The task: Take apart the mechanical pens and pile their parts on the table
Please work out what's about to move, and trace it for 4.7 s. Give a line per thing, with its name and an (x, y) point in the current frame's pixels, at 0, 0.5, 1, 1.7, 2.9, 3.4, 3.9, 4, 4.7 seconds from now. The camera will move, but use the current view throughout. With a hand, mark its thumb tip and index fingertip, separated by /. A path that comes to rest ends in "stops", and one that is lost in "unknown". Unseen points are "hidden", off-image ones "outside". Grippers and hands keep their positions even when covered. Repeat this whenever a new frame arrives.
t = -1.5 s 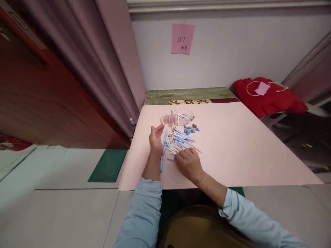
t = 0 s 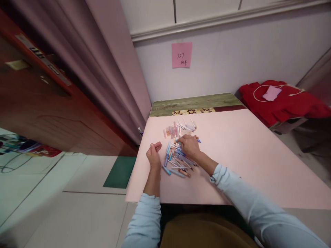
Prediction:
left hand: (152, 144)/(160, 143) (149, 153)/(156, 150) (162, 176)/(159, 178) (176, 163)/(175, 165) (178, 153)/(179, 152) (175, 154)/(177, 152) (167, 155)/(166, 150) (167, 155)/(166, 150) (184, 177)/(173, 151)
right hand: (181, 142)/(178, 143) (187, 143)/(183, 141) (210, 152)/(209, 150) (210, 153)/(207, 151) (209, 153)/(206, 152) (210, 153)/(206, 151) (198, 139)/(198, 138) (196, 139)/(195, 139) (193, 161)/(194, 152)

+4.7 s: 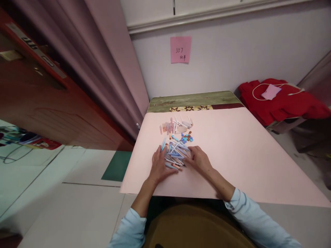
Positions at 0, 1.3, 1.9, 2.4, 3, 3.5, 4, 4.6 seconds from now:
left hand: (177, 172)/(167, 147) (144, 149)/(151, 144) (143, 150)/(149, 148) (183, 113)/(188, 128) (201, 108)/(213, 136) (207, 133)/(213, 156) unknown
right hand: (186, 158)/(188, 148) (196, 157)/(195, 156) (200, 157)/(200, 162) (212, 110)/(208, 131) (246, 102)/(231, 134) (233, 127)/(227, 154) (209, 159)/(207, 161) (198, 160)/(197, 161)

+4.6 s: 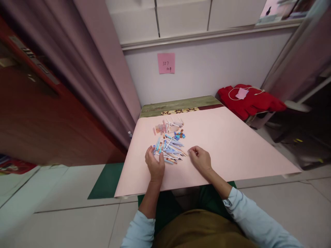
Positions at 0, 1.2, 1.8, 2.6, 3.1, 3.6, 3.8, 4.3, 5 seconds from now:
left hand: (160, 153)/(154, 148) (153, 150)/(151, 149) (154, 151)/(152, 148) (155, 150)/(151, 147) (154, 151)/(150, 148) (152, 150)/(148, 147) (152, 150)/(148, 147) (149, 152)/(146, 150) (150, 152)/(147, 149)
right hand: (192, 150)/(191, 152) (191, 150)/(190, 153) (190, 150)/(189, 152) (189, 149)/(188, 152) (190, 150)/(189, 153) (186, 153)/(185, 155) stops

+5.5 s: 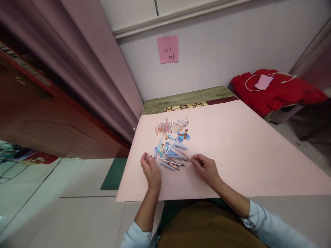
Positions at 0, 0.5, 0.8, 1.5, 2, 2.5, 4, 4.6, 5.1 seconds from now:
left hand: (149, 158)/(146, 153) (149, 157)/(147, 152) (148, 158)/(146, 154) (150, 157)/(147, 152) (176, 157)/(161, 146) (170, 145)/(167, 141) (150, 146)/(155, 144) (156, 146)/(157, 144) (157, 142)/(157, 142)
right hand: (192, 159)/(192, 162) (195, 158)/(194, 160) (192, 158)/(192, 161) (190, 160)/(190, 162) (192, 159)/(192, 162) (189, 142)/(189, 144) (189, 159)/(194, 155) (192, 145)/(193, 150) (196, 148)/(194, 149)

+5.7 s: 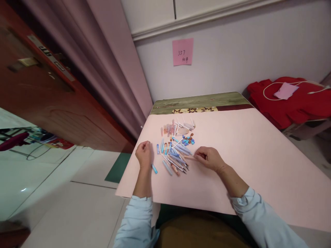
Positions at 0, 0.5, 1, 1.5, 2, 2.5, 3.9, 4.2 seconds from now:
turquoise-tipped pen part: (154, 169) (154, 169) (154, 169) (156, 169) (162, 166) stops
left hand: (149, 143)/(150, 143) (153, 144)/(157, 141) (145, 144)/(153, 141) (141, 145)/(152, 141) (152, 143)/(159, 142) (153, 143)/(160, 142) (166, 144)/(167, 143) (168, 148)/(168, 146)
right hand: (197, 156)/(197, 158) (198, 151)/(197, 152) (168, 152)/(166, 152) (156, 173)/(159, 167) (174, 137)/(175, 138) (168, 138)/(170, 134) (172, 147)/(171, 146) (174, 149)/(173, 146)

